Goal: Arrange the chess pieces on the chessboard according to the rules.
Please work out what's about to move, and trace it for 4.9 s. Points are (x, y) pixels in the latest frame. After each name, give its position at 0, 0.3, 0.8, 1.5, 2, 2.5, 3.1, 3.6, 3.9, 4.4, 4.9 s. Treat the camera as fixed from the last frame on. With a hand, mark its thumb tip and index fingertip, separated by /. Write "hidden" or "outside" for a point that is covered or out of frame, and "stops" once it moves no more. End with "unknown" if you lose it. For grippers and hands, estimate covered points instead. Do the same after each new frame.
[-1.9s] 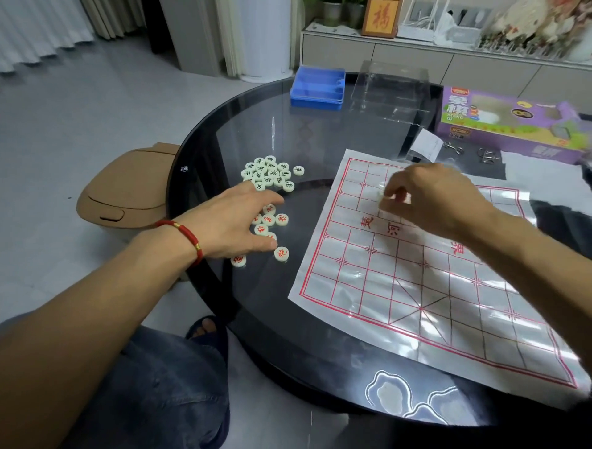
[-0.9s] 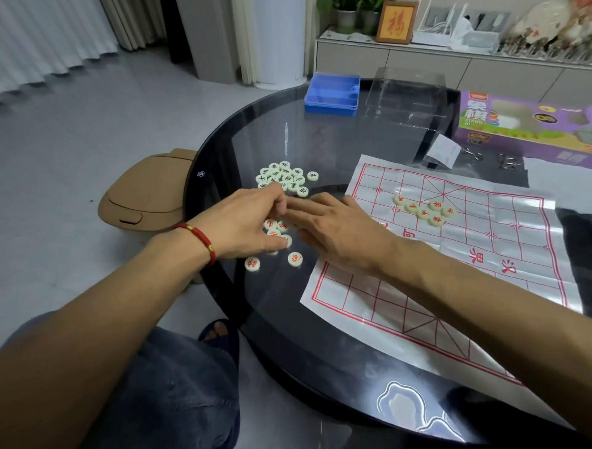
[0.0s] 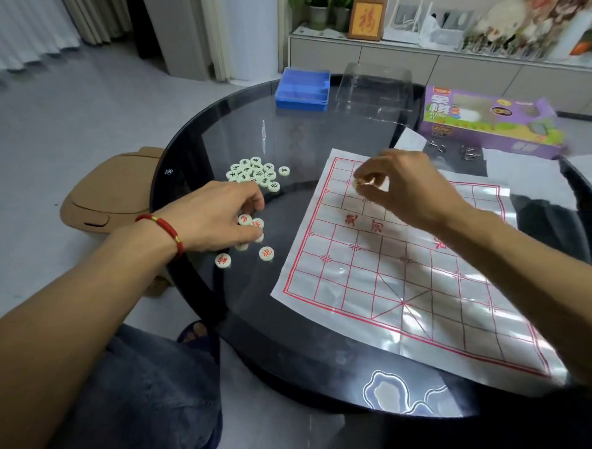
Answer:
round chess piece with red character: (223, 260) (223, 260) (223, 260) (224, 246) hidden hidden hidden hidden hidden hidden hidden
round chess piece with red character: (359, 183) (432, 200) hidden hidden hidden hidden hidden hidden hidden hidden hidden
round chess piece with red character: hidden hidden (256, 235) (262, 236) (272, 224) hidden hidden hidden hidden hidden hidden
round chess piece with red character: hidden hidden (227, 237) (227, 237) (227, 237) (227, 237) (227, 237) (227, 237) (227, 237) (227, 237) (250, 234)
round chess piece with red character: (244, 219) (244, 219) (244, 219) (244, 219) (244, 219) (244, 219) (244, 219) (271, 219) (269, 222) hidden hidden
round chess piece with red character: (257, 223) (257, 223) (257, 223) (257, 223) (257, 223) (257, 223) (272, 221) (284, 220) hidden hidden hidden
left hand: (262, 229)/(262, 208) (264, 226)/(265, 203) (232, 249)/(248, 209) (229, 251)/(239, 221) (246, 251)/(246, 218) (248, 252)/(251, 217) (243, 248)/(239, 212) (246, 248)/(251, 216) (248, 245)/(257, 212) (258, 236)/(273, 200) (263, 236)/(273, 223)
right hand: (360, 186)/(355, 179) (436, 202)/(432, 191) (276, 245)/(265, 223) (255, 245)/(262, 222) (267, 223)/(274, 218) (379, 176)/(386, 170) (259, 243)/(246, 210) (278, 226)/(269, 204) (274, 220)/(270, 218) (429, 181)/(428, 175) (428, 173)/(422, 174)

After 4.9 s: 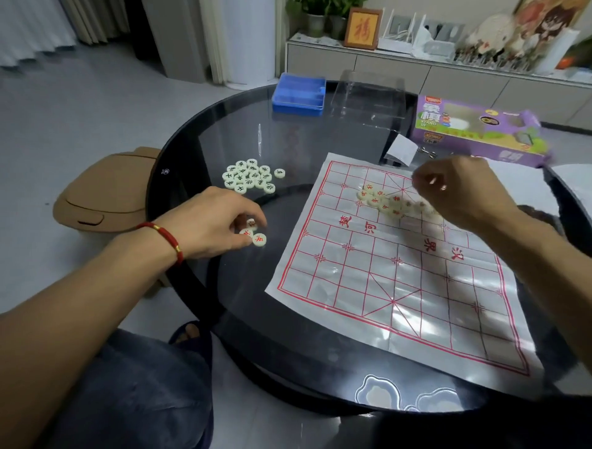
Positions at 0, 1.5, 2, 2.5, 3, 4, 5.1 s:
round chess piece with red character: (246, 233) (264, 208) (312, 203) (350, 200) hidden hidden hidden
round chess piece with red character: (259, 239) (290, 212) hidden hidden hidden hidden hidden
round chess piece with red character: (252, 224) (305, 209) hidden hidden hidden hidden hidden
round chess piece with black character: hidden hidden hidden hidden hidden (266, 183) (259, 195)
left hand: (258, 236)/(268, 223) (266, 210)/(261, 196) (345, 193)/(350, 184) (343, 186)/(357, 177) (268, 215)/(280, 209) (241, 187)/(235, 160) (228, 187)/(227, 163)
right hand: (419, 178)/(414, 179) (293, 213)/(291, 207) (455, 215)/(461, 207) (457, 192)/(454, 200) (321, 244)/(316, 214) (268, 191)/(279, 182) (262, 195)/(264, 193)

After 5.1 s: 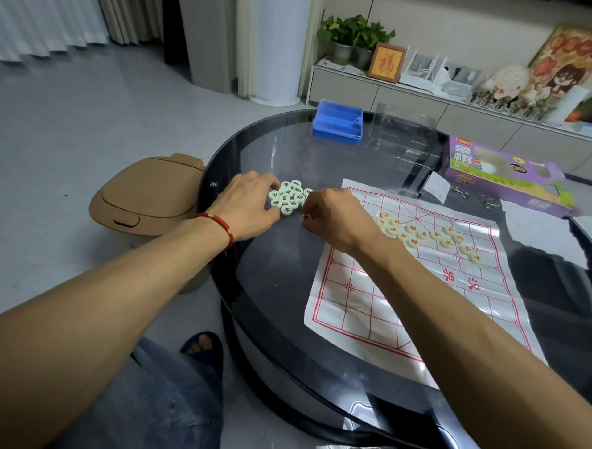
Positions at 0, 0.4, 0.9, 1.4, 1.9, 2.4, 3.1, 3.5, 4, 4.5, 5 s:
round chess piece with black character: (306, 218) (386, 275) (387, 278) (388, 280) stops
round chess piece with black character: hidden (309, 207) (308, 206) (305, 222) (394, 255) (416, 290) (416, 290) (416, 290) (416, 290) hidden hidden
round chess piece with black character: hidden (311, 200) (311, 199) (314, 219) hidden hidden hidden hidden (430, 296) hidden hidden
round chess piece with black character: hidden hidden hidden hidden hidden hidden (293, 224) (297, 227) (473, 289) (466, 294) (459, 299)
round chess piece with black character: hidden hidden hidden hidden hidden hidden hidden (307, 226) (357, 252) (411, 281) (471, 312)
left hand: (279, 207)/(278, 183) (276, 219)/(276, 187) (275, 229)/(266, 205) (273, 228)/(267, 205) (277, 241)/(269, 219) (280, 248)/(275, 228) (269, 276)/(277, 229) (270, 289)/(276, 230) (281, 297)/(288, 227) (276, 301)/(290, 234) (276, 293)/(289, 231)
right hand: (309, 218)/(310, 215) (389, 281)/(379, 264) (311, 206)/(311, 196) (306, 225)/(300, 215) (395, 263)/(387, 249) (405, 265)/(398, 259) (299, 238)/(293, 219) (301, 229)/(299, 223) (468, 298)/(462, 283) (375, 256)/(365, 239) (312, 213)/(302, 204)

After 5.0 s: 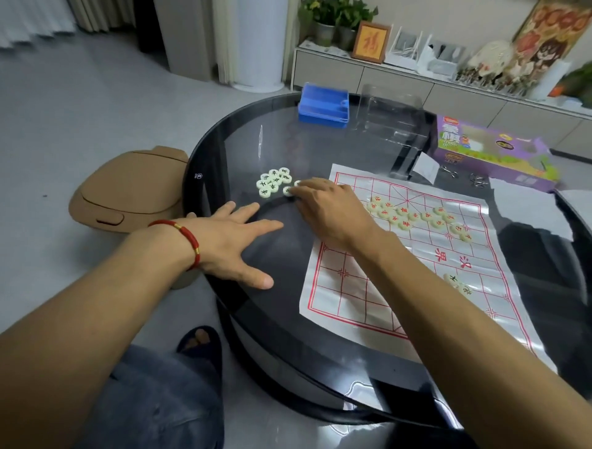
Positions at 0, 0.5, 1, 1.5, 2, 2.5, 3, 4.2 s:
round chess piece with black character: (289, 191) (288, 212) (405, 271) hidden hidden hidden hidden hidden
round chess piece with black character: (298, 184) (295, 209) hidden hidden hidden hidden hidden hidden
round chess piece with black character: hidden hidden hidden hidden (269, 196) (287, 217) (438, 279) hidden
round chess piece with black character: hidden hidden hidden hidden (276, 191) (295, 216) hidden hidden
left hand: (270, 284)/(280, 221) (275, 279)/(279, 219) (275, 280)/(282, 221) (276, 282)/(282, 221) (268, 263)/(263, 235) (271, 267)/(267, 235) (282, 240)/(282, 231) (268, 243)/(263, 211)
right hand: (302, 201)/(292, 192) (292, 212)/(288, 207) (403, 274)/(393, 259) (362, 262)/(353, 246) (283, 213)/(274, 198) (293, 220)/(289, 214) (440, 290)/(430, 270) (293, 182)/(300, 186)

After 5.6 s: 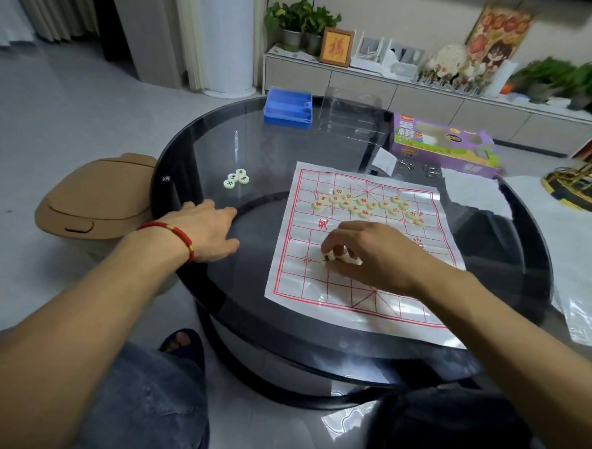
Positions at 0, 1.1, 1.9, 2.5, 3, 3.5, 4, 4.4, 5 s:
small white paper slip: (384, 161) (384, 161) (384, 161) (384, 161) (384, 161) (384, 161) (384, 161) (385, 157) (369, 149)
round chess piece with black character: (327, 257) (308, 255) stops
round chess piece with black character: (342, 258) (321, 258) stops
round chess piece with black character: (243, 179) (254, 186) (393, 291) hidden hidden hidden hidden hidden hidden
round chess piece with black character: (240, 172) (262, 184) hidden hidden hidden hidden hidden hidden hidden
round chess piece with black character: (229, 183) (229, 183) (229, 183) (229, 183) (244, 186) (432, 281) hidden hidden hidden
round chess piece with black character: (232, 177) (232, 177) (232, 177) (232, 177) (322, 222) (446, 284) hidden hidden hidden
left hand: (237, 242)/(228, 216) (240, 238)/(231, 218) (237, 240)/(228, 217) (238, 239)/(226, 220) (249, 234)/(230, 213) (313, 237)/(316, 234) (299, 235)/(312, 222) (309, 198)/(318, 190) (286, 202)/(304, 184)
right hand: (328, 261)/(319, 246) (259, 187)/(256, 184) (394, 300)/(381, 280) (239, 185)/(222, 168) (248, 185)/(243, 182) (436, 291)/(419, 273) (417, 238)/(407, 224) (376, 172)/(375, 179) (414, 184)/(410, 171)

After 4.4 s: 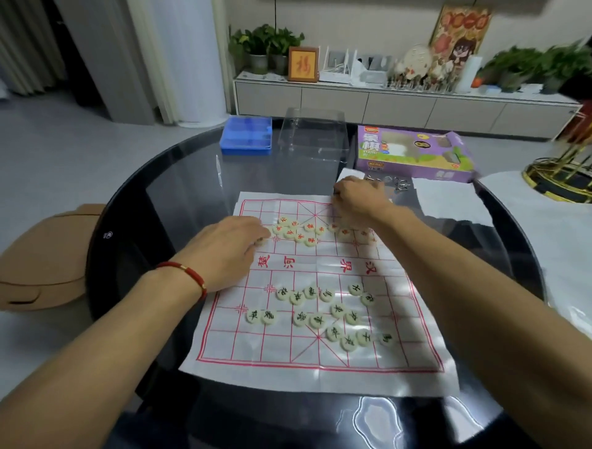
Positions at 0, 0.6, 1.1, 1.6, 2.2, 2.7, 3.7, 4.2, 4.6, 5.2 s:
small white paper slip: (350, 176) (334, 169) stops
round chess piece with red character: hidden hidden (371, 231) (372, 227) (392, 231) (391, 233) (393, 234) (393, 234) (393, 234) hidden
round chess piece with red character: hidden hidden hidden (332, 218) (332, 218) (332, 218) (330, 195) stops
round chess piece with red character: hidden hidden hidden hidden hidden hidden (334, 219) (334, 219) (335, 218) (363, 238)
left hand: (261, 239)/(273, 226) (241, 244)/(260, 220) (238, 220)/(254, 203) (249, 213)/(256, 202) stops
right hand: (339, 195)/(342, 201) (378, 206)/(373, 190) (382, 224)/(379, 210) (371, 230)/(376, 223) (390, 233)/(386, 223) (391, 234)/(388, 222) (335, 197)/(323, 186) (333, 196)/(323, 189) (335, 212)/(326, 202) (363, 235)/(359, 228)

